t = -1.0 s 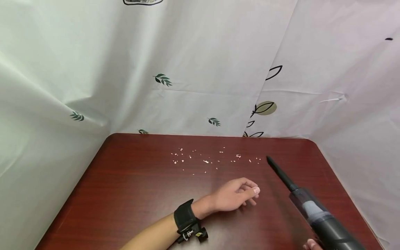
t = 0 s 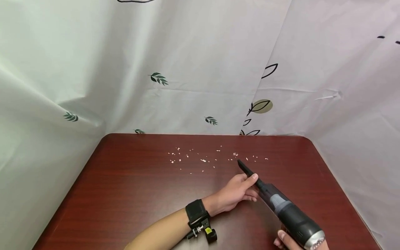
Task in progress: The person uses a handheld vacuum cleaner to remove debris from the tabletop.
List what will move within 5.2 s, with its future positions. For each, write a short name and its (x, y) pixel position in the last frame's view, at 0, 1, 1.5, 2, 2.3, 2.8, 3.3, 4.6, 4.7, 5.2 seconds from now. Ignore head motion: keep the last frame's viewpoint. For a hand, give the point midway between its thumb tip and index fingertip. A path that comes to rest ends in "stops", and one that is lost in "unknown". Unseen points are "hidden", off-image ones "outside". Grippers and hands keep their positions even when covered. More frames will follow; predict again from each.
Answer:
black handheld vacuum cleaner: (286, 210) (311, 198) (322, 194) (324, 192) (323, 190) (321, 189) (319, 187) (307, 183) stops
left hand: (262, 180) (285, 178) (294, 178) (297, 178) (296, 176) (295, 175) (291, 174) (280, 171) (279, 170) (276, 171)
right hand: (281, 233) (312, 214) (328, 212) (329, 208) (328, 207) (327, 205) (325, 201) (312, 198) (312, 197) (309, 197)

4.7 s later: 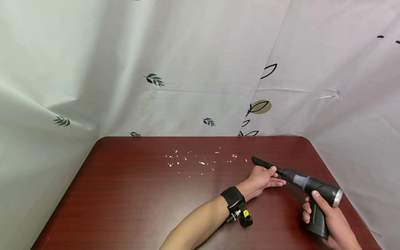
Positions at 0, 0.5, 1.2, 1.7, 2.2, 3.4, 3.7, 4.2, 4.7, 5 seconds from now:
black handheld vacuum cleaner: (308, 184) (305, 184) (301, 184) (297, 182) (293, 181) (285, 182) (284, 182) (280, 184) (276, 182) (274, 179)
left hand: (279, 172) (277, 172) (273, 173) (269, 172) (266, 170) (259, 172) (258, 173) (254, 174) (251, 172) (249, 170)
right hand: (313, 199) (311, 199) (307, 199) (303, 196) (299, 194) (290, 194) (289, 196) (285, 197) (281, 194) (280, 192)

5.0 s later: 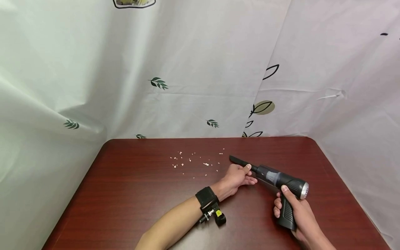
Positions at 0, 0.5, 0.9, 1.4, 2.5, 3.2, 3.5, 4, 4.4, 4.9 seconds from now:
black handheld vacuum cleaner: (278, 180) (276, 176) (274, 173) (270, 170) (268, 172) (269, 178) (270, 180) (271, 186) (270, 187) (266, 186)
left hand: (253, 170) (250, 167) (249, 164) (246, 162) (243, 164) (243, 171) (244, 173) (244, 178) (244, 180) (240, 178)
right hand: (284, 192) (280, 188) (277, 185) (274, 181) (272, 183) (274, 190) (275, 193) (276, 199) (275, 201) (271, 200)

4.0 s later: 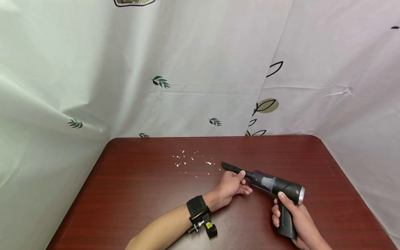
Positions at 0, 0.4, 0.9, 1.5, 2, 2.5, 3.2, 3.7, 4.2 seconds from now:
black handheld vacuum cleaner: (274, 185) (273, 187) (269, 186) (264, 181) (261, 179) (260, 179) (261, 184) (254, 188) (255, 190)
left hand: (247, 178) (247, 179) (243, 178) (238, 174) (235, 171) (233, 172) (235, 179) (236, 189) (233, 186)
right hand: (279, 199) (278, 201) (274, 200) (268, 196) (266, 192) (265, 192) (267, 199) (260, 204) (260, 206)

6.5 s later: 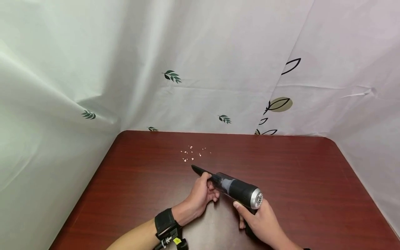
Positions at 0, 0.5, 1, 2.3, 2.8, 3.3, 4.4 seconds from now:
black handheld vacuum cleaner: (232, 186) (225, 182) (218, 177) (210, 167) (212, 165) (213, 164) (220, 168)
left hand: (213, 183) (210, 178) (204, 175) (196, 164) (199, 160) (201, 159) (208, 165)
right hand: (236, 203) (231, 199) (226, 190) (217, 177) (220, 176) (220, 175) (227, 183)

